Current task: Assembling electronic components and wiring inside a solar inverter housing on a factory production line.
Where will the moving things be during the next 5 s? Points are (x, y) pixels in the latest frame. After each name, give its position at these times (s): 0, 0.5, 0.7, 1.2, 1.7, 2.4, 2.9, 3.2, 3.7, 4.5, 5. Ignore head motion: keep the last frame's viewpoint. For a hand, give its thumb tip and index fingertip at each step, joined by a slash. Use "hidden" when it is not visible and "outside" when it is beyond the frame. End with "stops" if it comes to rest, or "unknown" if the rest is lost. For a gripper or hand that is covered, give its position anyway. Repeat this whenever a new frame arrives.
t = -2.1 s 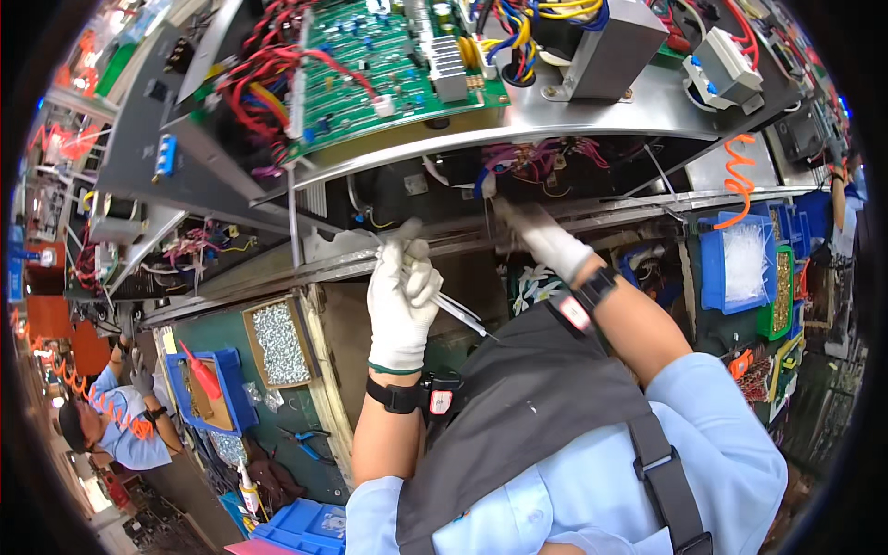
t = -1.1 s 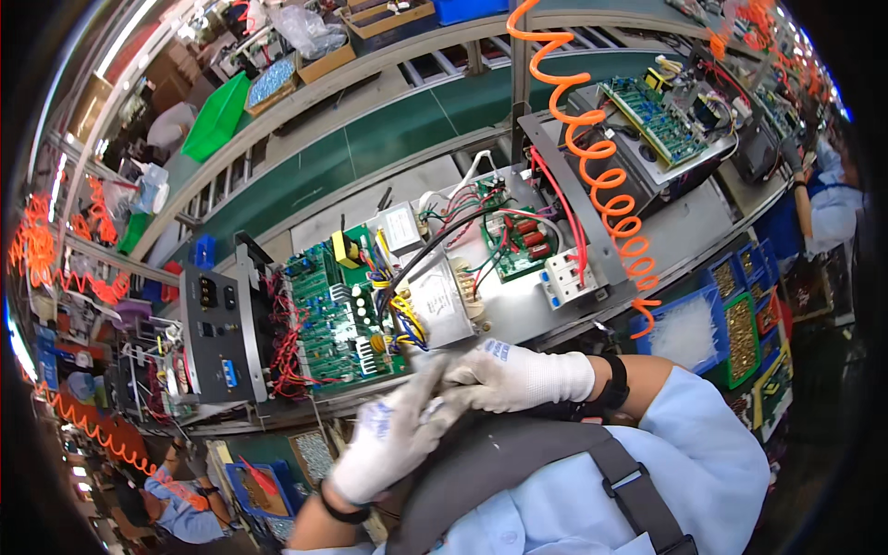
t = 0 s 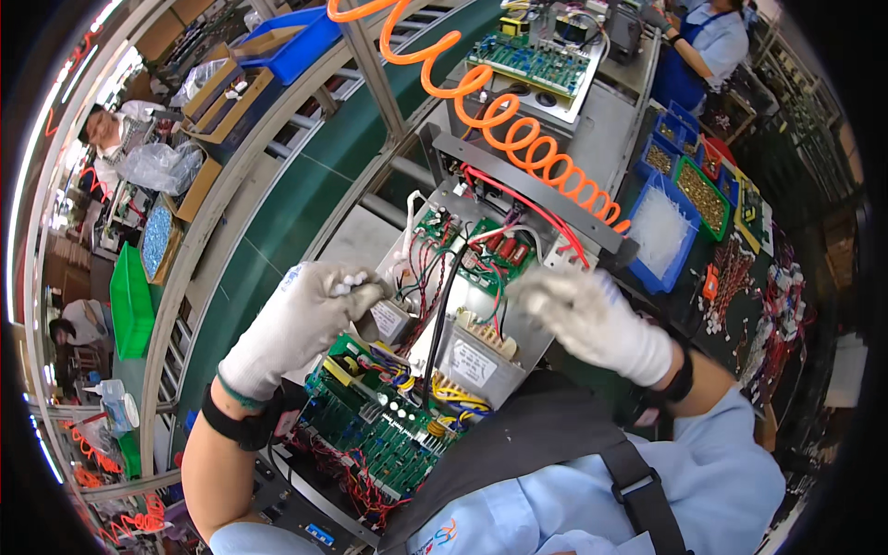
bunch of white cable ties: (340, 287) (362, 357) (361, 354) (374, 320) (413, 254) (411, 255) (367, 281) (399, 307) (353, 313) (374, 293) (402, 275)
red, black and white wire bundle: (458, 253) (451, 257) (449, 266) (456, 252) (459, 251) (454, 253) (461, 244) (450, 252) (453, 248) (452, 246) (437, 261)
left hand: (385, 292)/(391, 291) (424, 299)/(421, 313) (428, 300)/(423, 307) (439, 290)/(443, 289) (456, 254)/(453, 270) (460, 255)/(451, 270) (490, 305)/(477, 284) (452, 301)/(436, 295) (431, 307)/(440, 231) (443, 273)/(423, 240) (444, 277)/(429, 274)
right hand: (519, 316)/(511, 296) (497, 306)/(471, 276) (473, 297)/(471, 286) (498, 290)/(490, 276) (485, 265)/(472, 255) (476, 268)/(473, 248) (482, 233)/(483, 224) (483, 236)/(483, 229) (459, 229)/(462, 225) (492, 245)/(476, 225) (484, 270)/(463, 248)

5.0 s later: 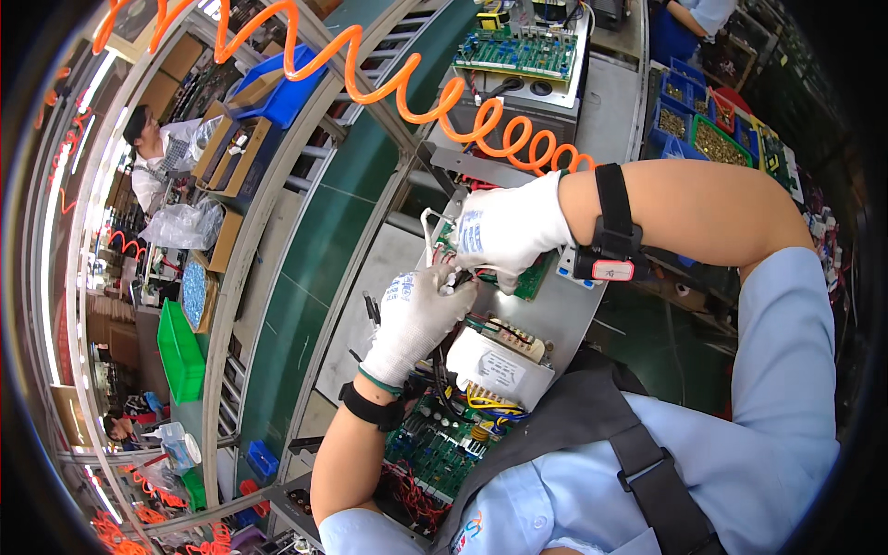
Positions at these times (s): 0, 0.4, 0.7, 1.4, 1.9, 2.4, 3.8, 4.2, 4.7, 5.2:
bunch of white cable ties: (430, 291) (411, 299) (364, 306) (370, 325) (395, 320) (430, 336) (432, 295) (431, 284) (431, 272) (420, 259)
white cable tie: hidden (445, 287) (480, 286) (487, 283) (472, 270) (437, 266) (511, 271) stops
red, black and white wire bundle: (461, 275) (459, 277) (464, 274) (464, 277) (455, 283) (444, 290) (466, 280) (458, 277) (470, 268) (462, 267)
left hand: (470, 289)/(457, 286) (443, 293)/(441, 279) (460, 321)/(474, 294) (463, 289)/(450, 284) (478, 299)/(467, 303) (443, 284)/(457, 284) (439, 291)/(444, 292) (433, 275)/(430, 276) (464, 271)/(467, 274) (446, 260)/(455, 266)
right hand: (508, 277)/(486, 258) (501, 280)/(486, 262) (499, 279)/(485, 263) (489, 278)/(480, 274) (476, 280)/(493, 273) (451, 272)/(426, 247) (484, 247)/(454, 251) (468, 249)/(441, 242) (490, 259)/(497, 247) (473, 251)/(473, 241)

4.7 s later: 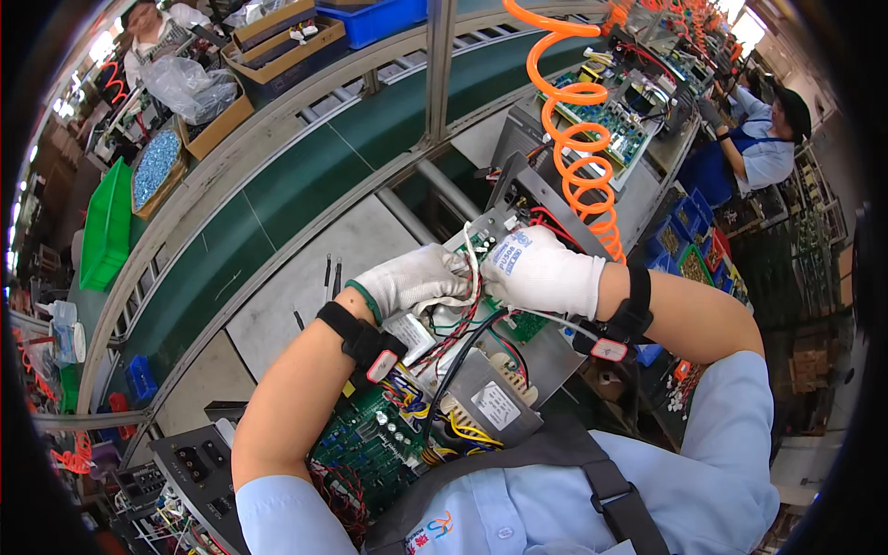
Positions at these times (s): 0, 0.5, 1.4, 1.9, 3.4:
bunch of white cable ties: (437, 275) (445, 260) (445, 262) (356, 314) hidden
white cable tie: (461, 266) (483, 270) (484, 275) (472, 266) (461, 251)
red, black and white wire bundle: (476, 289) (481, 287) (481, 286) (477, 284) (468, 306)
left hand: (475, 290)/(470, 293) (477, 275)/(474, 283) (473, 279)/(469, 287) (461, 303)/(454, 275) (454, 283)/(428, 281)
right hand: (498, 288)/(506, 280) (499, 277)/(497, 266) (498, 280)/(497, 270) (490, 252)/(491, 252) (467, 228)/(463, 243)

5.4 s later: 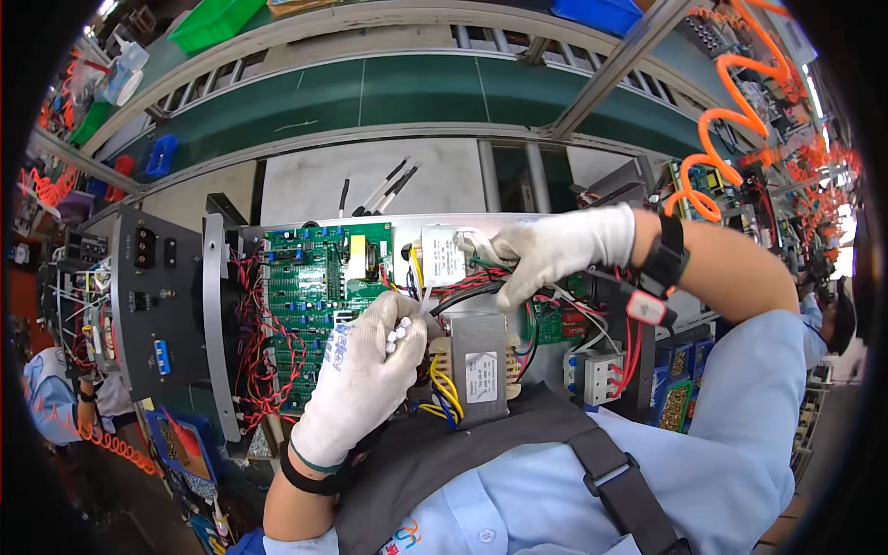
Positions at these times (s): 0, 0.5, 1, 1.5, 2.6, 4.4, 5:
bunch of white cable ties: (397, 334) (426, 301) (394, 354) hidden (440, 285) (450, 277) (352, 267)
white cable tie: (426, 298) (463, 288) (461, 284) (479, 280) (473, 269) (489, 257) (473, 265)
red, black and white wire bundle: (475, 283) (475, 280) (470, 276) (491, 274) (485, 280) (491, 287) (487, 291)
left hand: (417, 323)/(414, 324) (439, 302)/(440, 302) (455, 300)/(436, 297) (482, 284)/(483, 253) (478, 278)/(472, 272) (488, 283)/(485, 276) (414, 250)/(429, 258)
right hand: (498, 308)/(524, 292) (480, 302)/(495, 291) (490, 298)/(502, 296) (500, 298)/(501, 271) (485, 292)/(475, 289) (498, 289)/(487, 287) (511, 275)/(508, 245)

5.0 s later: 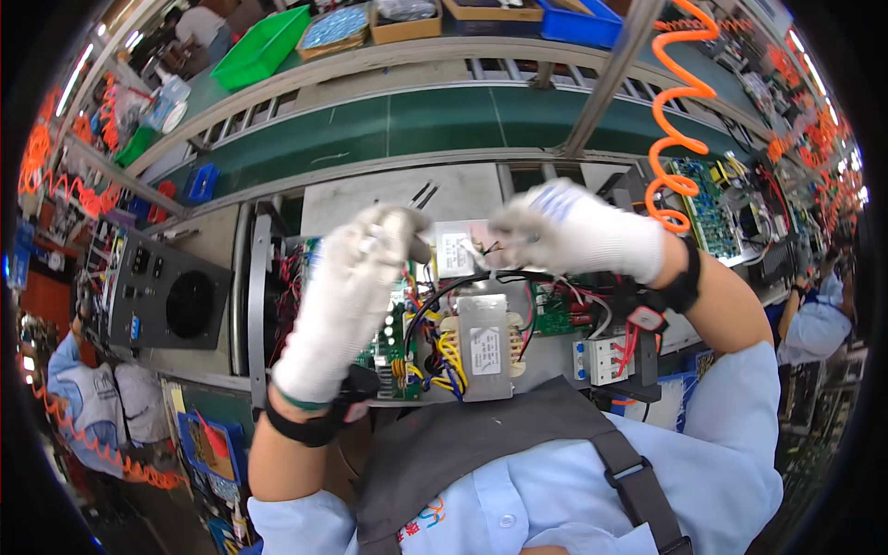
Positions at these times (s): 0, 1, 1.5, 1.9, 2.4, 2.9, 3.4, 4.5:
bunch of white cable ties: (372, 247) (377, 330) (415, 306) (413, 316) (430, 372) (416, 342) (403, 313) (408, 316)
white cable tie: hidden (427, 315) (421, 290) (424, 314) (421, 308) (418, 302) (414, 295) (412, 281)
left hand: (418, 230)/(434, 242) (405, 326)/(422, 323) (408, 301)/(414, 285) (404, 312)/(409, 300) (425, 359)/(430, 351) (426, 380)/(430, 362) (406, 308)/(404, 303) (401, 306)/(410, 294)
right hand: (508, 259)/(504, 235) (451, 304)/(439, 296) (454, 343)/(473, 300) (451, 341)/(469, 301) (476, 283)/(455, 282) (461, 296)/(446, 279) (457, 296)/(436, 289) (466, 287)/(437, 278)

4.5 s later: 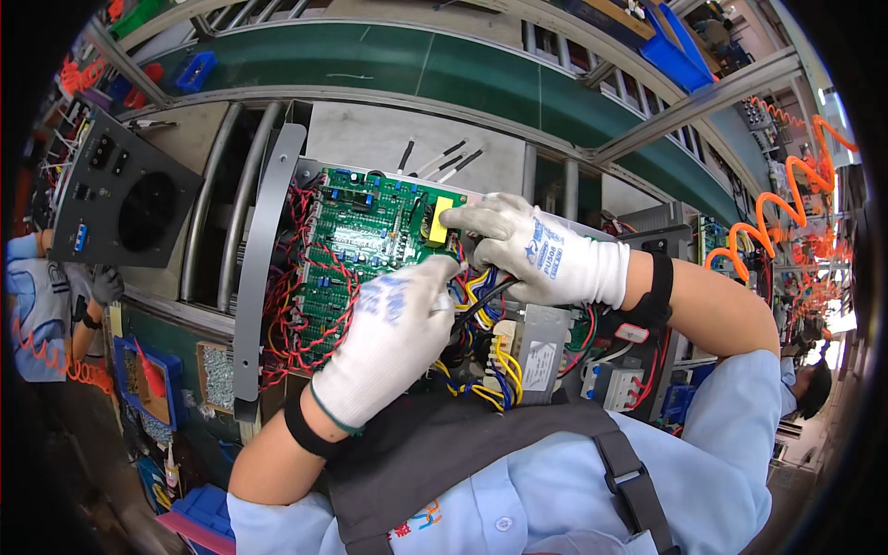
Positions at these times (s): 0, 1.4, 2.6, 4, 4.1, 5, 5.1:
white cable tie: (459, 264) (484, 264) (492, 309) (489, 304) (488, 306) (478, 297) (476, 296)
left hand: (440, 289)/(451, 277) (488, 294)/(491, 305) (470, 305)/(481, 305) (484, 308)/(476, 323) (484, 310)/(479, 324) (473, 305)/(451, 295) (460, 307)/(444, 295)
right hand: (506, 281)/(482, 265) (497, 267)/(473, 220) (514, 303)/(507, 303) (506, 305)/(511, 309) (505, 310)/(508, 310) (469, 304)/(463, 305) (495, 251)/(479, 249)

